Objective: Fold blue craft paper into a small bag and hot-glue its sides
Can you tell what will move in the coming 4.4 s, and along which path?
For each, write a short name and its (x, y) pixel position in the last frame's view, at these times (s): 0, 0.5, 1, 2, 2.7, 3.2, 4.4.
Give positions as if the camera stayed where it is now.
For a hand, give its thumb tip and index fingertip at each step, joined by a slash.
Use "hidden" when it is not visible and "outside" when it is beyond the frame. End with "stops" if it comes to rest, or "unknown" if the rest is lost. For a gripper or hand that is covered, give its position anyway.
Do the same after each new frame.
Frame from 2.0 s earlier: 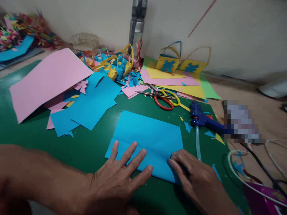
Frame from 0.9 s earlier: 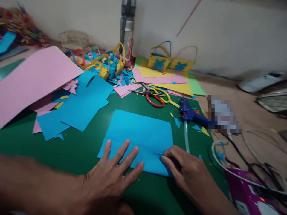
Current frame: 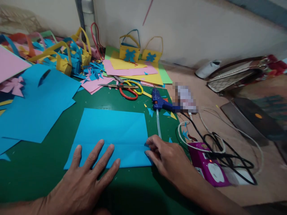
left hand: (106, 201)/(120, 163) (112, 207)/(121, 164) (113, 208)/(122, 164) (116, 200)/(120, 160) (121, 203)/(125, 157) outside/(128, 163) (84, 194)/(92, 155)
right hand: (149, 150)/(146, 147) (148, 145)/(146, 146) (150, 145)/(152, 152) (141, 160)/(132, 150) (135, 177)/(128, 158) (153, 179)/(147, 162) (145, 165)/(132, 154)

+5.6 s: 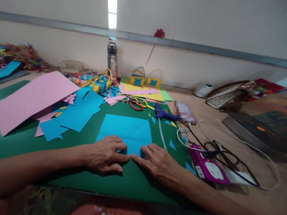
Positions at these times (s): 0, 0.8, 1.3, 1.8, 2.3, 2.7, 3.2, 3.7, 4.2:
left hand: (124, 174)/(128, 161) (126, 188)/(141, 161) (134, 182)/(147, 160) (116, 172)/(126, 157) (96, 166)/(106, 153) (85, 158)/(94, 151) (117, 146)/(116, 147) (119, 151)/(125, 145) (107, 147)/(110, 141)
right hand: (145, 163)/(131, 154) (164, 168)/(151, 160) (161, 164)/(152, 162) (146, 157)/(145, 162) (144, 157)/(143, 160) (145, 156)/(142, 160) (140, 155)/(134, 153) (138, 159)/(131, 142) (157, 163)/(150, 145)

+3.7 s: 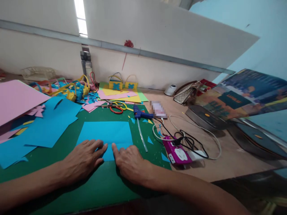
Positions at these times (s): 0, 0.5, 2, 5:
blue craft paper sheet: (105, 140) (105, 142) (105, 140) (103, 153)
left hand: (101, 156)/(107, 149) (86, 155)/(91, 148) (82, 190)/(98, 161) (93, 115)/(96, 113)
right hand: (120, 160)/(112, 145) (138, 158)/(131, 144) (127, 177)/(128, 157) (134, 163)/(128, 160)

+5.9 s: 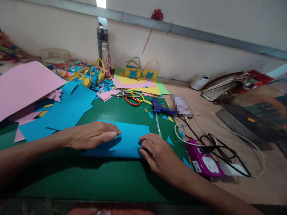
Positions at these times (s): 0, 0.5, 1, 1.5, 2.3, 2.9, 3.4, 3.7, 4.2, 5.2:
left hand: (118, 135)/(120, 140) (114, 146)/(122, 140) (127, 176)/(124, 138) (125, 174)/(125, 139) (125, 174)/(125, 139) (121, 179)/(125, 143) (122, 182)/(127, 144) (125, 181)/(127, 144) (126, 177)/(126, 142) unknown
right hand: (139, 147)/(140, 152) (139, 139)/(142, 144) (139, 134)/(141, 140) (139, 132)/(140, 140) (138, 133)/(141, 140) (143, 134)/(145, 141) (142, 135)/(146, 141) (141, 135)/(146, 140) (141, 133)/(146, 139) (141, 131)/(146, 139)

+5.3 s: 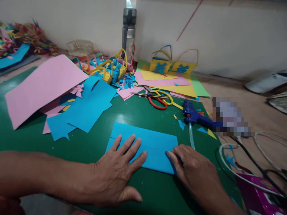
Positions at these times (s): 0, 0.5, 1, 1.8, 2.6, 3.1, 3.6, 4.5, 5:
blue craft paper sheet: (143, 148) (136, 150) (136, 149) (139, 150) (139, 150) (143, 148) (145, 147) (141, 148) (143, 149)
left hand: (144, 201)/(147, 154) (139, 204)/(148, 160) (138, 209)/(151, 167) (135, 207)/(152, 169) (136, 209)/(153, 169) (144, 209)/(154, 164) (145, 203)/(154, 163) (144, 204)/(153, 166) (145, 204)/(153, 162)
right hand: (170, 149)/(174, 159) (169, 154)/(173, 161) (169, 156)/(174, 163) outside/(154, 168) (151, 204)/(162, 169) (158, 188)/(161, 167) (166, 178)/(163, 163) (181, 159)/(175, 145) (176, 156)/(171, 144)

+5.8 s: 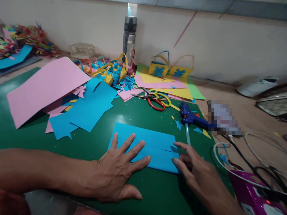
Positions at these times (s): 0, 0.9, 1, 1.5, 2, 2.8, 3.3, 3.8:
left hand: (144, 200)/(152, 159) (142, 203)/(152, 163) (142, 204)/(152, 163) (141, 202)/(154, 169) (136, 201)/(153, 172) (102, 167)/(117, 162) unknown
right hand: (175, 154)/(170, 143) (137, 195)/(147, 162) (138, 202)/(148, 163) (165, 194)/(170, 169) (150, 206)/(153, 171) (167, 205)/(167, 177) (177, 201)/(176, 180) (164, 187)/(149, 171)

